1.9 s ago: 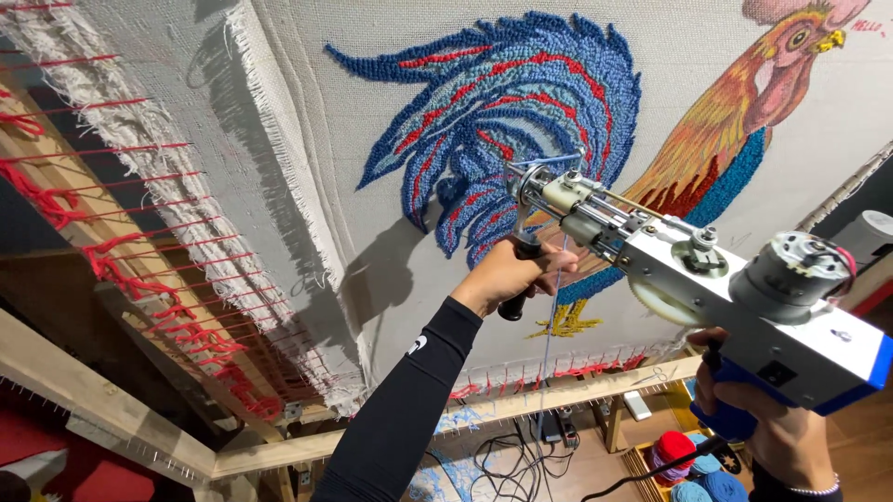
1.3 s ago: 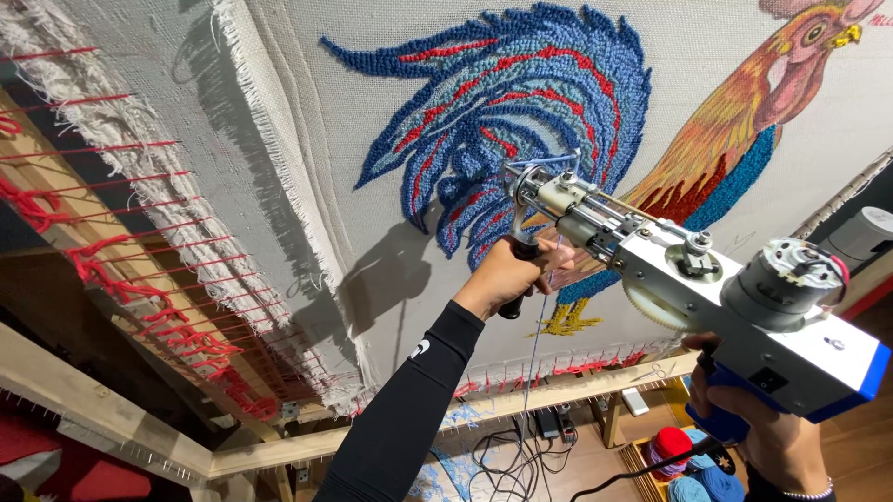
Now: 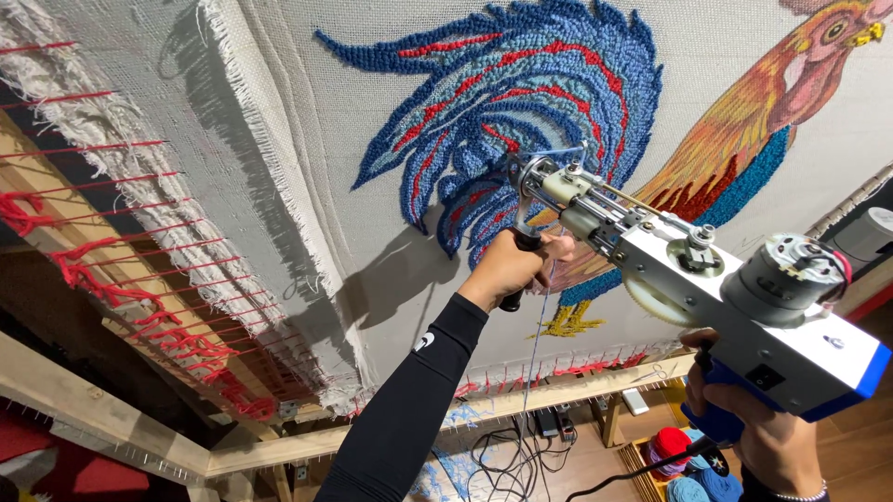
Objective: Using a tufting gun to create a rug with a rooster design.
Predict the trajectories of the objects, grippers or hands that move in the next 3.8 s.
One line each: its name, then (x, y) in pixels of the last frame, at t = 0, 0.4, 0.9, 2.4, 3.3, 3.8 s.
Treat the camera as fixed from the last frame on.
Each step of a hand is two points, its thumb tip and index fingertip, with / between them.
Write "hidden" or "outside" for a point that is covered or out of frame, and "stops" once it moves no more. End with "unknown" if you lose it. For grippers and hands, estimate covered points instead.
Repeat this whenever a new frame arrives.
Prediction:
white and blue tufting gun: (700, 284) (702, 282) (632, 255) (620, 256) (620, 253) (618, 248)
left hand: (569, 243)/(567, 260) (562, 250)/(567, 255) (541, 205)/(540, 225) (533, 199)/(523, 217) (528, 192)/(524, 206) (520, 191)/(524, 196)
right hand: (710, 391)/(694, 341) (709, 397)/(697, 340) (660, 357)/(669, 332) (673, 334)/(670, 282) (685, 329)/(681, 278) (668, 321)/(670, 267)

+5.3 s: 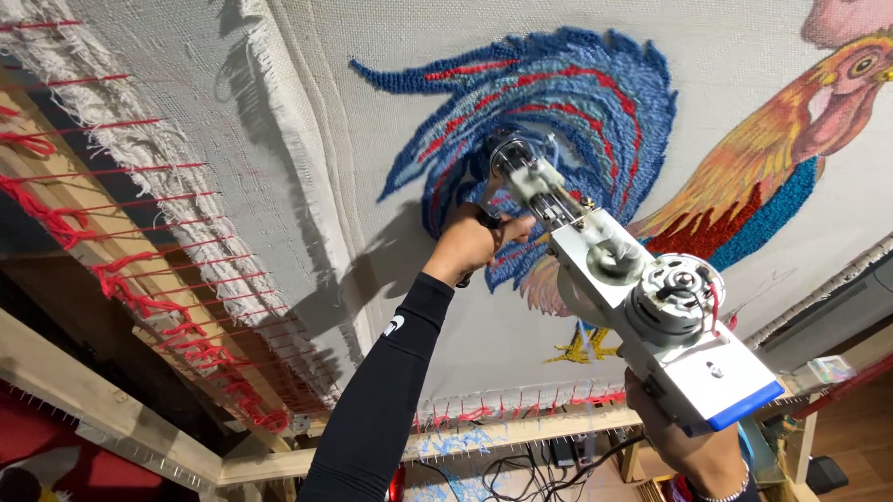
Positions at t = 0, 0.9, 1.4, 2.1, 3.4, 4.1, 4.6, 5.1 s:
white and blue tufting gun: (635, 290) (704, 331) (750, 376) (755, 375) (744, 365) (663, 314) (655, 302) (639, 307)
left hand: (528, 219)/(521, 235) (569, 271)/(575, 272) (606, 305)/(613, 310) (613, 307)/(618, 309) (603, 314)/(595, 318) (579, 253)/(576, 265) (576, 242)/(569, 256) (563, 233)/(550, 247)
right hand: (634, 382)/(634, 367) (704, 446)/(707, 414) (739, 492)/(738, 423) (751, 496)/(736, 426) (749, 483)/(745, 416) (681, 430)/(689, 408) (688, 410)/(691, 383) (681, 402)/(684, 345)

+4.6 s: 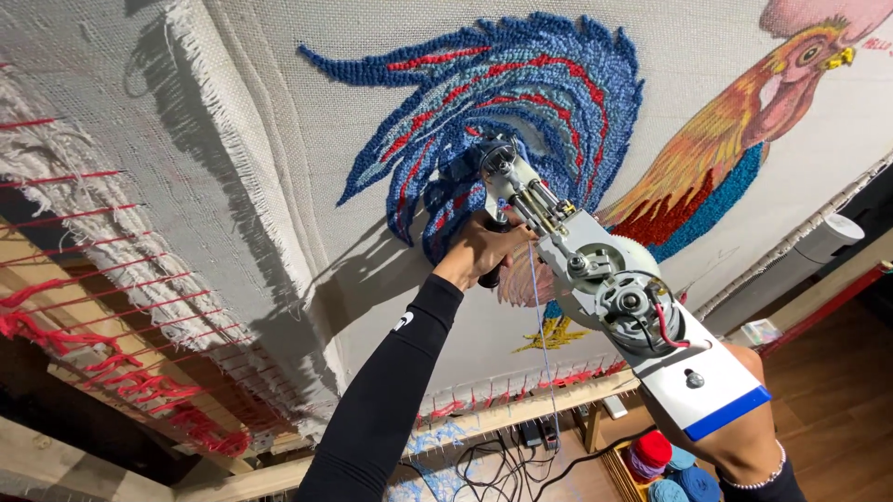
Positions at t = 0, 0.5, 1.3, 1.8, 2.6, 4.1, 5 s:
white and blue tufting gun: (611, 286) (597, 292) (606, 291) (700, 316) (772, 341) (700, 335) (692, 330)
left hand: (532, 230)/(526, 244) (518, 221)/(506, 236) (517, 219)/(514, 234) (565, 263)/(559, 267) (492, 162)/(488, 143) (575, 295)/(573, 303) (559, 293)/(555, 296)
right hand: (648, 391)/(650, 364) (642, 384)/(642, 329) (675, 386)/(677, 318) (724, 401)/(726, 394) (785, 481)/(738, 399) (741, 455)/(697, 382) (737, 454)/(695, 374)

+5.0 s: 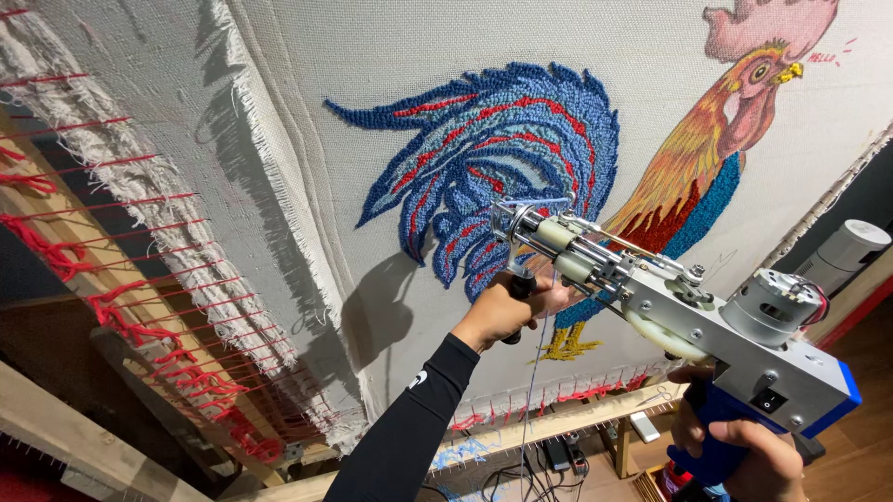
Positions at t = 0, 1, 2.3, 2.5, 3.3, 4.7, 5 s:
white and blue tufting gun: (681, 323) (668, 295) (586, 270) (584, 271) (595, 280) (725, 340) (696, 320)
left hand: (561, 298)/(559, 304) (548, 272)/(549, 261) (510, 233)/(505, 230) (505, 234)/(502, 231) (504, 237)/(503, 232) (590, 287)/(589, 290) (565, 275)/(578, 278)
right hand: (731, 433)/(690, 366) (702, 400)/(667, 346) (634, 333)/(625, 288) (627, 350)/(622, 315) (604, 372)/(603, 353) (743, 445)/(738, 408) (745, 426)/(724, 379)

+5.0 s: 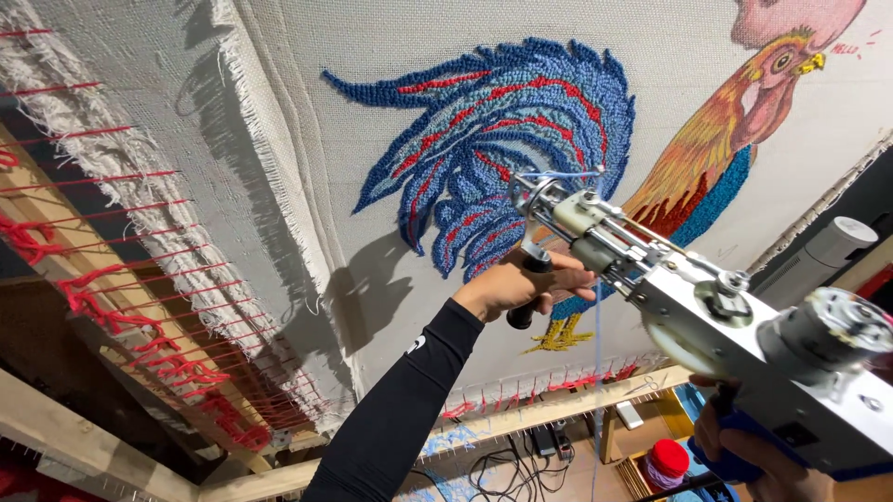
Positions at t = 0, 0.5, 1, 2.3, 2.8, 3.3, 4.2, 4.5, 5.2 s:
white and blue tufting gun: (714, 329) (695, 317) (692, 317) (603, 286) (607, 277) (680, 285) (685, 306) (525, 286) (441, 319)
left hand: (579, 279)/(591, 282) (562, 270)/(572, 275) (563, 268)/(573, 276) (526, 239)/(518, 247) (517, 225)/(511, 237) (540, 265)/(559, 259) (538, 282)/(551, 290) (428, 329)/(424, 307) (354, 351)/(359, 359)
right hand: (754, 439)/(732, 386) (708, 425)/(691, 366) (713, 423)/(704, 370) (631, 396)/(640, 369) (630, 397)/(637, 365) (709, 394)/(687, 345) (722, 399)/(704, 377) (705, 227)/(621, 227) (470, 171)/(485, 182)

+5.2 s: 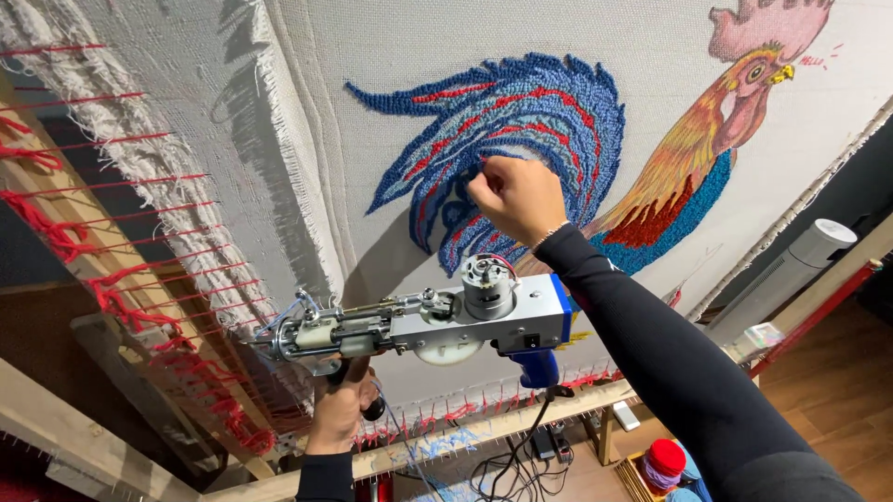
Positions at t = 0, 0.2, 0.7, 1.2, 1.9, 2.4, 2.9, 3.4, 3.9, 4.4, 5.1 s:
white and blue tufting gun: (446, 323) (455, 334) (522, 326) (634, 348) (690, 334) (685, 313) (676, 306) (676, 304) (675, 301) (637, 275) (599, 275)
left hand: (362, 357)/(368, 365) (374, 378)/(373, 394) (434, 339)/(438, 348) (518, 332)/(520, 310) (559, 308)/(560, 314) (555, 298)/(557, 307) (552, 297)/(551, 306) (559, 293)/(548, 300) (560, 287)/(552, 300) (545, 253)/(543, 261) (534, 245)/(520, 256)
right hand: (476, 179)/(490, 189) (497, 251)/(519, 259) (626, 410)/(602, 382) (672, 419)/(662, 407) (725, 404)/(693, 383) (717, 381)/(688, 368) (708, 371)/(683, 358) (705, 366)/(680, 355) (706, 365)/(682, 356) (650, 344)/(653, 332) (651, 339)/(655, 299)

